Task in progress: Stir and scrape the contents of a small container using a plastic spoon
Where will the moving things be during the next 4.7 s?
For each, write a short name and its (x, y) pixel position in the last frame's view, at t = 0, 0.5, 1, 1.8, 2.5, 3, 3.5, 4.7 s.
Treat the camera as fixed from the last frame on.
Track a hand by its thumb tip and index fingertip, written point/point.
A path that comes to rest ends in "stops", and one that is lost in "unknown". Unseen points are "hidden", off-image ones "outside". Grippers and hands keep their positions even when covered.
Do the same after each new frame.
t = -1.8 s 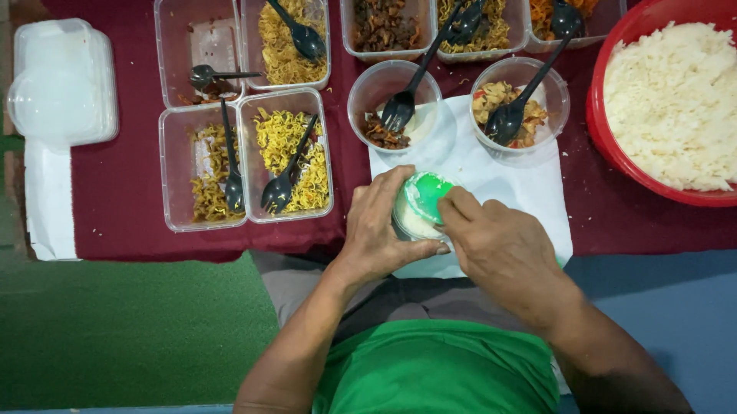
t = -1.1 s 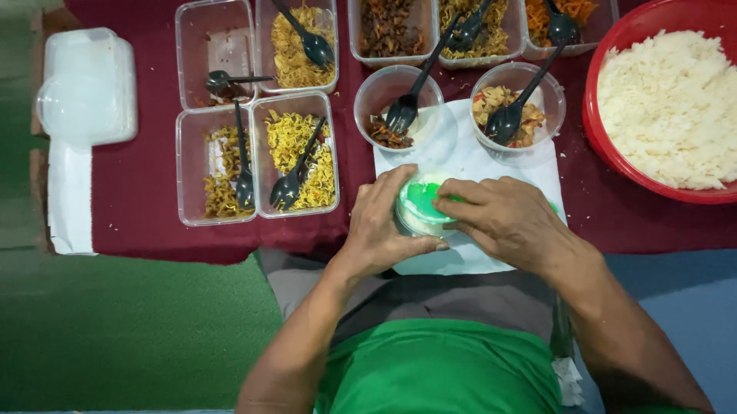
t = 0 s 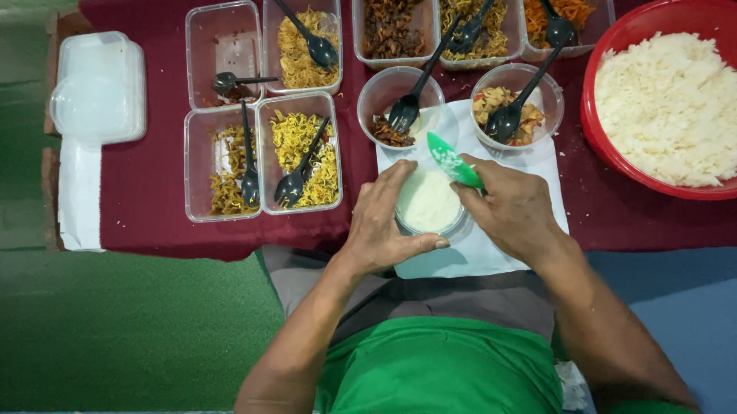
green plastic rice spoon: (462, 170) (449, 201) (439, 196) (435, 195) (430, 197) (470, 197) (467, 175) (441, 198)
right hand: (455, 181)/(457, 164) (454, 225)/(455, 204) (451, 222)/(448, 198) (454, 228)/(446, 199) (448, 216)/(435, 199) (458, 213)/(471, 179) (463, 190)/(469, 163) (451, 226)/(453, 204)

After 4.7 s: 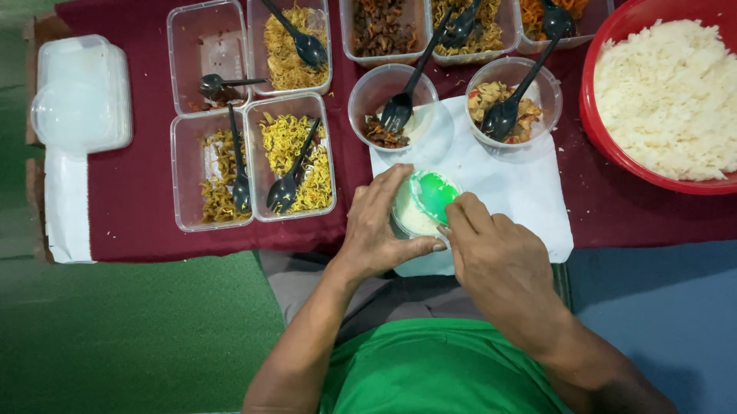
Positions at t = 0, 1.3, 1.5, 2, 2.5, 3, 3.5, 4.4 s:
green plastic rice spoon: (438, 200) (434, 197) (429, 198) (481, 200) (458, 160) (445, 203) (437, 202) (431, 198)
right hand: (449, 229)/(449, 206) (453, 213)/(443, 208) (448, 215)/(440, 206) (455, 208)/(473, 218) (454, 180)/(469, 188) (447, 228)/(450, 210) (447, 232)/(444, 210) (449, 237)/(444, 214)

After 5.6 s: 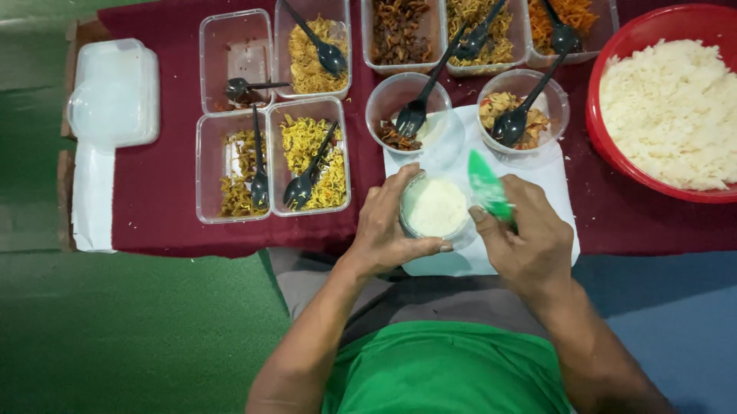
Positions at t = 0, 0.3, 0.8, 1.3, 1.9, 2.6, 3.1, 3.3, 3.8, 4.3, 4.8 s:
green plastic rice spoon: (492, 193) (488, 201) (465, 163) (466, 185) (445, 201) (440, 197) (439, 198) (437, 198) (436, 198) (463, 191) (483, 192)
right hand: (478, 205)/(491, 185) (468, 215)/(480, 199) (463, 180)/(463, 155) (463, 202)/(467, 182) (452, 230)/(454, 219) (446, 223)/(454, 223) (461, 238)/(453, 216) (461, 233)/(451, 217) (459, 211)/(448, 207) (466, 210)/(461, 193) (470, 205)/(477, 185)

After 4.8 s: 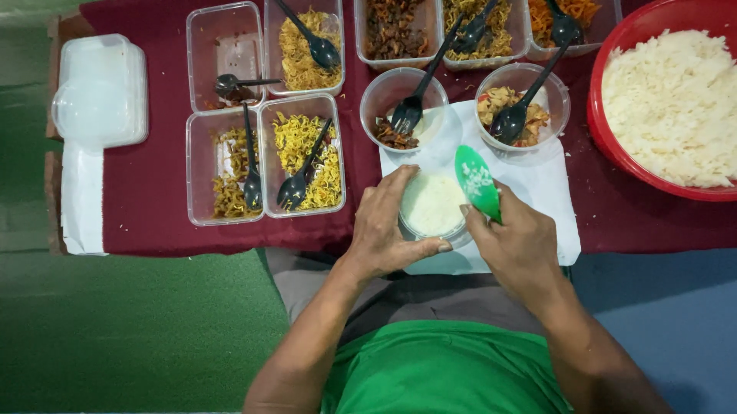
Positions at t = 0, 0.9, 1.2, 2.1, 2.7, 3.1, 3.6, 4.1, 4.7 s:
green plastic rice spoon: (483, 191) (447, 206) (436, 211) (436, 197) (431, 197) (427, 199) (426, 202) (492, 193) (458, 164)
right hand: (470, 205)/(477, 184) (448, 233)/(449, 214) (448, 243)/(442, 222) (447, 229)/(446, 207) (450, 229)/(445, 215) (452, 224)/(447, 212) (443, 215)/(432, 207) (469, 207)/(487, 204) (458, 181)/(453, 152)

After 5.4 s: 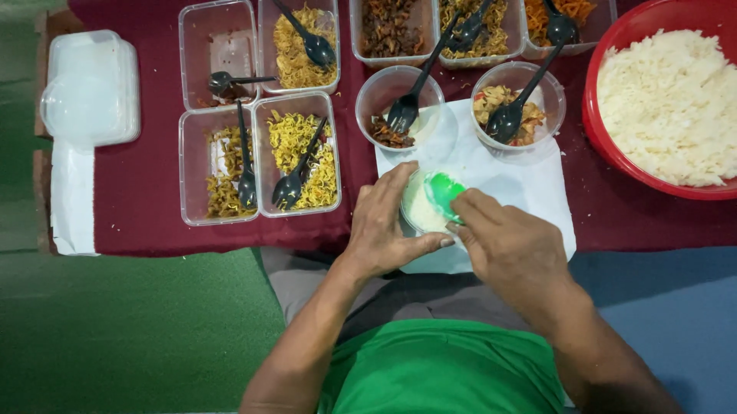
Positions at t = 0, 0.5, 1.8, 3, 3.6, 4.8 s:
green plastic rice spoon: (447, 198) (441, 194) (435, 194) (460, 179) (439, 202) (430, 199)
right hand: (451, 222)/(454, 207) (456, 218)/(457, 203) (456, 207)/(448, 202) (459, 195)/(462, 174) (453, 229)/(449, 208) (455, 218)/(438, 206)

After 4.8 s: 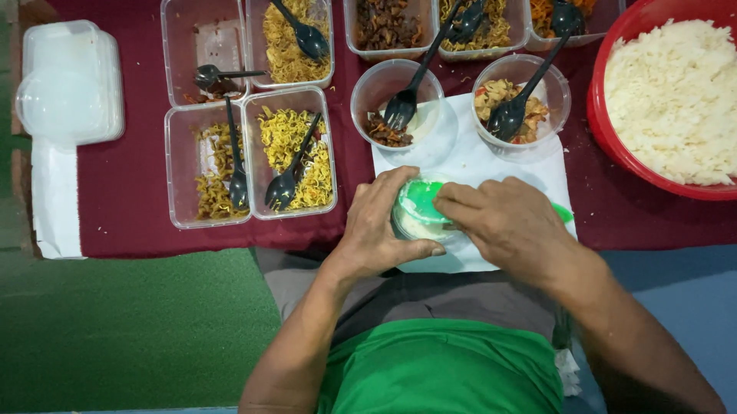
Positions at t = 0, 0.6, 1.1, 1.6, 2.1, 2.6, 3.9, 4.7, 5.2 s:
green plastic rice spoon: (430, 201) (496, 194) (468, 176) (448, 198) (438, 198) (434, 196) (482, 194) (448, 192) (439, 201)
right hand: (455, 221)/(437, 208) (476, 213)/(490, 203) (458, 193)/(470, 187) (457, 224)/(452, 201) (454, 225)/(452, 206) (458, 217)/(457, 219) (461, 210)/(481, 213) (457, 210)/(456, 193) (448, 228)/(451, 209)

